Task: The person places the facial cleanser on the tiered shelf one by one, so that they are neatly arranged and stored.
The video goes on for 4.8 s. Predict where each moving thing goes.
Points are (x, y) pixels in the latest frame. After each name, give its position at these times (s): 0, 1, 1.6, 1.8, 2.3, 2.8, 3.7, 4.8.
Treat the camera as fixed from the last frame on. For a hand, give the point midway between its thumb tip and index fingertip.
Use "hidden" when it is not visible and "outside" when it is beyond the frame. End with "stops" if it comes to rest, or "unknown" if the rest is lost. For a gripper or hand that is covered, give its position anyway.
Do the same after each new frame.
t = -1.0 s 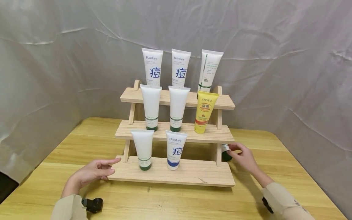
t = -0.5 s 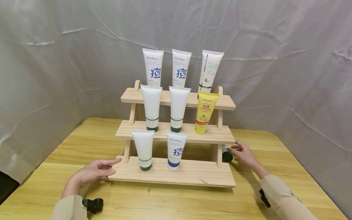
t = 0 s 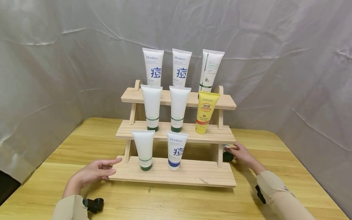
white facial cleanser tube with green cap: (226, 149) (227, 148) (235, 141) (242, 139) (250, 137) (255, 137) (244, 140) hidden
right hand: (227, 145) (225, 146) (235, 142) (240, 139) (248, 139) (251, 142) (245, 144) unknown

